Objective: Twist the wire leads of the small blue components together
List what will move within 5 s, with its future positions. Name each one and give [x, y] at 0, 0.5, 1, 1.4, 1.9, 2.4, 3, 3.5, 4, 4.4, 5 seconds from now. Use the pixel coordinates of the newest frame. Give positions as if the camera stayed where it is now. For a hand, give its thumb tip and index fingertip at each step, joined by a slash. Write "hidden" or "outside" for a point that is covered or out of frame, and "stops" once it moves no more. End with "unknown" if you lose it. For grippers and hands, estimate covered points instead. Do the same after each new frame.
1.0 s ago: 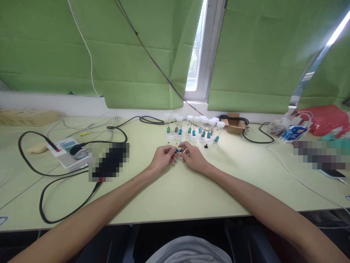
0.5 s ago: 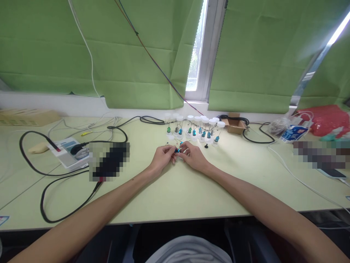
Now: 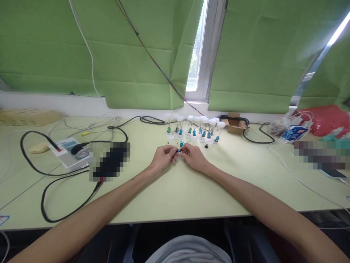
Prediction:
left hand: [180, 148]/[179, 153] [180, 147]/[179, 153] [180, 147]/[180, 153] [180, 148]/[180, 153] [177, 146]/[178, 147] [173, 148]/[178, 148] [175, 152]/[177, 153] [175, 152]/[173, 145] [175, 153]/[175, 146] [178, 154]/[178, 149] [180, 157]/[183, 154]
right hand: [178, 153]/[181, 153] [179, 151]/[182, 155] [179, 151]/[181, 154] [179, 151]/[182, 155] [181, 148]/[181, 150] [189, 144]/[188, 146] [186, 153]/[186, 153] [187, 152]/[187, 153] [188, 149]/[188, 151] [186, 143]/[184, 143] [180, 147]/[180, 149]

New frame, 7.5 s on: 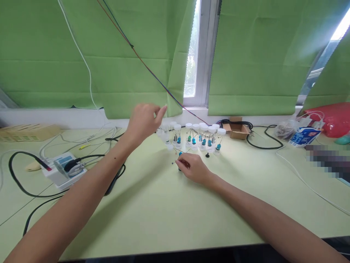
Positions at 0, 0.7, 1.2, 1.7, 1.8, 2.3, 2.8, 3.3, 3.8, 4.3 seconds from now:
clear plastic vial: hidden hidden [160, 142] [160, 157] [163, 160] [164, 163] [166, 157] [170, 159] stops
left hand: [167, 111]/[161, 123] [168, 132]/[165, 134] [161, 133]/[160, 130] [163, 145]/[165, 137] [166, 149]/[167, 141] [169, 155]/[166, 142] [175, 159]/[168, 144] [178, 161]/[176, 151] stops
right hand: [178, 162]/[181, 167] [178, 162]/[182, 168] [180, 158]/[183, 164] [181, 155]/[184, 161] [181, 154]/[184, 160] [183, 151]/[185, 157] [183, 152]/[185, 156] [183, 153]/[184, 156] [185, 155]/[184, 156] [187, 154]/[186, 158]

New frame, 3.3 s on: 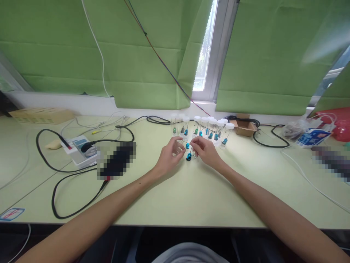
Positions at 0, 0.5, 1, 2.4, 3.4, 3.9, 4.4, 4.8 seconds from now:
small blue component with wire leads: [189, 156] [189, 156] [189, 156] [190, 155] [186, 144] [181, 148] stops
left hand: [186, 150]/[184, 140] [187, 151]/[185, 142] [186, 151]/[184, 141] [178, 149]/[180, 140] [178, 153]/[182, 145] stops
right hand: [191, 143]/[192, 146] [192, 145]/[192, 146] [194, 143]/[193, 148] [196, 142]/[193, 146] [205, 132]/[201, 135] [199, 135]/[196, 139] [195, 137]/[195, 142] [193, 140]/[196, 145]

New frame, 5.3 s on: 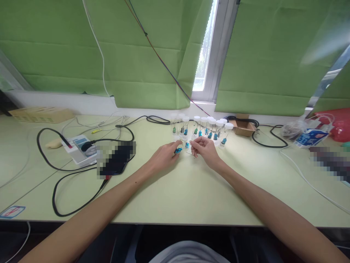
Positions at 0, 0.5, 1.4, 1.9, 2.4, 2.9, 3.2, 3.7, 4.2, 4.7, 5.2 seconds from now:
small blue component with wire leads: [178, 150] [178, 151] [177, 152] [176, 153] [176, 153] [176, 153] [175, 154] [174, 156] [175, 157] hidden hidden
clear plastic vial: [179, 149] [180, 150] [180, 149] [180, 151] [179, 150] [180, 151] [180, 151] [180, 154] [181, 156] [181, 156] [172, 144]
left hand: [177, 153]/[183, 144] [178, 153]/[184, 144] [184, 152]/[184, 144] [184, 153]/[184, 144] [184, 153]/[183, 144] [184, 153]/[183, 145] [184, 154]/[184, 146] [184, 157]/[186, 148] [183, 159]/[187, 151] [185, 160]/[188, 152] [181, 142]/[178, 140]
right hand: [190, 141]/[195, 145] [190, 142]/[195, 146] [191, 142]/[194, 147] [188, 144]/[192, 150] [190, 142]/[193, 150] [189, 143]/[192, 150] [188, 144]/[191, 152] [189, 150]/[192, 156] [188, 155]/[194, 159] [188, 156]/[195, 159] [194, 139]/[197, 147]

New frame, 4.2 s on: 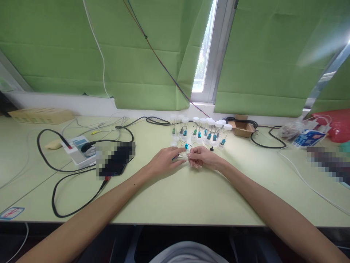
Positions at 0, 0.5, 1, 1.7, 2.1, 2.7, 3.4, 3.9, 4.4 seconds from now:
small blue component with wire leads: [174, 158] hidden hidden [172, 148] [174, 148] hidden hidden [173, 148] [170, 148]
clear plastic vial: [180, 156] [180, 157] [172, 145] [173, 145] [174, 146] [172, 146] [172, 148] [174, 145] [174, 145]
left hand: [183, 160]/[187, 152] [184, 161]/[188, 153] [180, 143]/[178, 141] [180, 146]/[176, 144] [181, 150]/[176, 149] [179, 144]/[172, 140] [177, 144]/[172, 138] [179, 147]/[176, 146] [176, 148]/[177, 144]
right hand: [187, 156]/[193, 160] [188, 157]/[194, 160] [193, 140]/[196, 148] [193, 148]/[192, 148] [193, 150]/[191, 149] [203, 145]/[203, 143] [191, 152]/[192, 152] [193, 153]/[194, 156] [195, 148]/[194, 151]

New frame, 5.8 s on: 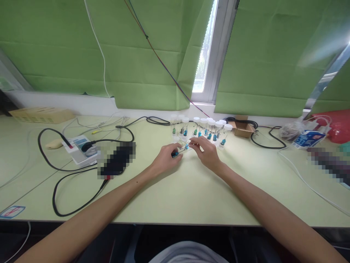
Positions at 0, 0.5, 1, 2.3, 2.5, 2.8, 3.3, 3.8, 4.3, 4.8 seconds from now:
small blue component with wire leads: [175, 153] [175, 153] [173, 145] [174, 147] stops
clear plastic vial: [179, 150] [179, 149] [174, 145] [174, 144] [173, 144] stops
left hand: [182, 155]/[183, 150] [183, 152]/[183, 149] [181, 146]/[176, 145] [175, 154]/[174, 145] [175, 153]/[174, 146] [175, 149]/[173, 146] stops
right hand: [192, 145]/[188, 142] [195, 143]/[190, 140] [195, 142]/[193, 142] [195, 150]/[193, 147] [196, 151]/[193, 147] [194, 147]/[192, 143] [185, 142]/[178, 140] [180, 142]/[176, 140] [180, 142]/[177, 137] [180, 145]/[178, 141]

